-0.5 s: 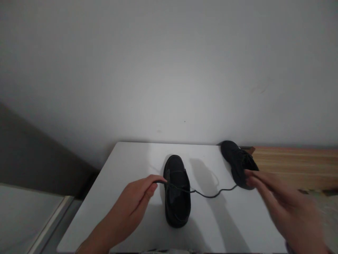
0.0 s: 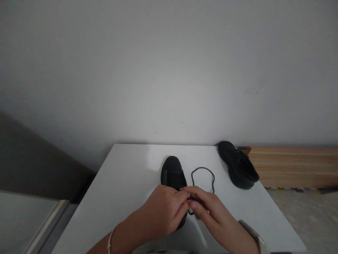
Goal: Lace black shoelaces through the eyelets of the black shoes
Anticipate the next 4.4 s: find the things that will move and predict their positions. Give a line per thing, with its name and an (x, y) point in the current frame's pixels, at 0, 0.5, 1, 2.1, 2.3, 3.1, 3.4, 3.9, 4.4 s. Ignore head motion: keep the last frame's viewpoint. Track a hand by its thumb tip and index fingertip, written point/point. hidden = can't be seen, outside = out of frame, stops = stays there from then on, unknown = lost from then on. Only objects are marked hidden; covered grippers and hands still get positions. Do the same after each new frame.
black shoelace: (203, 169) (201, 195) (201, 197) (212, 171) (209, 170) (206, 170) (204, 169) (189, 183) (183, 174)
black leather shoe: (174, 182) (176, 194) (177, 193) (175, 192) stops
left hand: (189, 203)/(186, 208) (182, 179)/(183, 180) (180, 174)/(183, 173) (163, 160)/(165, 163) (164, 164)/(165, 164) (161, 177)/(167, 173) (161, 172)/(165, 175) (147, 168)/(146, 172) (105, 171)/(105, 169)
right hand: (190, 204)/(181, 190) (208, 167)/(205, 172) (189, 168)/(189, 171) (178, 169)/(176, 164) (172, 166)/(170, 167) (170, 173)/(168, 175) (168, 174)/(165, 176) (184, 162)/(180, 160) (193, 177)/(187, 172)

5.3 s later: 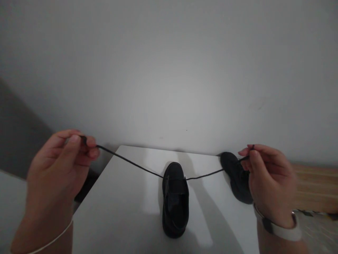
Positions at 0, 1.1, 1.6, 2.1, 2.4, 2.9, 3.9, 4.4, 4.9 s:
black shoelace: (175, 178) (194, 178) (191, 173) (183, 168) (176, 173) (174, 178) (176, 177) stops
left hand: (83, 133)/(82, 135) (205, 145)/(211, 146) (198, 158)/(199, 155) (158, 133)/(161, 136) (131, 142)/(133, 142) (155, 179)/(157, 181) (165, 182)/(168, 184) (166, 182)/(169, 182) (170, 182)/(171, 178)
right hand: (251, 151)/(251, 147) (199, 161)/(205, 160) (197, 155)/(197, 155) (232, 143)/(234, 141) (227, 159)/(225, 157) (197, 180)/(196, 182) (190, 181)/(189, 183) (188, 181)/(186, 183) (184, 186)/(184, 177)

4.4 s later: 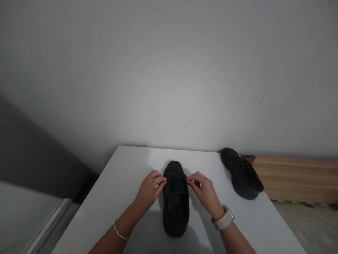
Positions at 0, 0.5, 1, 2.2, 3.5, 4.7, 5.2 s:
black shoelace: (176, 176) (176, 175) (177, 175) (176, 176) (174, 177) (175, 182) (179, 183)
left hand: (165, 181)/(168, 182) (169, 182)/(170, 178) (167, 185)/(174, 184) (167, 177)/(170, 177) (169, 191)/(171, 200) (176, 205)/(178, 217) (174, 186)/(177, 199)
right hand: (188, 180)/(186, 182) (183, 185)/(183, 177) (187, 182)/(181, 182) (187, 177)/(184, 177) (181, 187)/(183, 195) (181, 214)/(178, 220) (185, 188)/(190, 198)

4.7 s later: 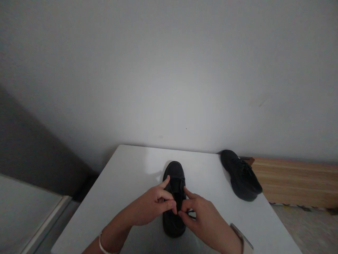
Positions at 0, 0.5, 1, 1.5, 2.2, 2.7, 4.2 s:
black shoelace: (176, 182) (181, 182) (183, 179) (177, 177) (175, 179) stops
left hand: (177, 204)/(179, 216) (176, 184)/(179, 198) (184, 182)/(182, 200) (149, 159)/(152, 153) (137, 162)/(137, 160) (150, 178)/(152, 172) (163, 185)/(164, 186)
right hand: (182, 213)/(178, 219) (187, 187)/(191, 198) (187, 176)/(178, 175) (213, 165)/(207, 162) (205, 175)/(203, 175) (191, 184)/(189, 187) (192, 185)/(189, 189)

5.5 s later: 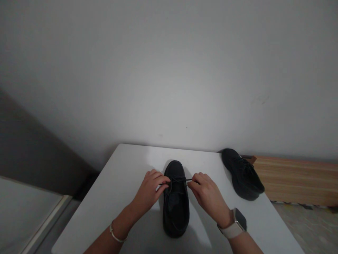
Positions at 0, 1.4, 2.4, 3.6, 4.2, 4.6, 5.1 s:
left hand: (168, 185)/(170, 183) (170, 185)/(176, 188) (170, 189)/(169, 196) (170, 184)/(167, 195) (184, 187)/(180, 201) (176, 177)/(183, 195) (157, 173)/(159, 166)
right hand: (191, 185)/(190, 190) (184, 186)/(178, 187) (186, 188)/(188, 193) (186, 191)/(190, 199) (186, 179)/(185, 193) (178, 183)/(175, 182) (202, 174)/(199, 177)

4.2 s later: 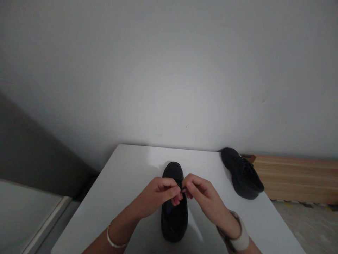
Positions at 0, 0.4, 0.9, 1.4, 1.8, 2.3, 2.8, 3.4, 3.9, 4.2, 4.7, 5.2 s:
left hand: (183, 188)/(180, 201) (175, 178)/(182, 195) (156, 174)/(158, 166) (163, 187)/(162, 191) (164, 189)/(165, 191) (164, 191)/(164, 194) (166, 190)/(169, 191) (168, 198)/(173, 191) (172, 194)/(175, 198) (165, 181)/(170, 185) (169, 190)/(170, 194) (172, 190)/(173, 193)
right hand: (186, 180)/(184, 193) (178, 183)/(175, 183) (202, 174)/(198, 177) (191, 190)/(191, 191) (192, 191)/(191, 192) (191, 190)/(190, 192) (189, 191)/(184, 193) (186, 199)/(177, 192) (186, 196)/(180, 198) (193, 186)/(188, 189) (192, 185)/(191, 189) (187, 187)/(186, 191)

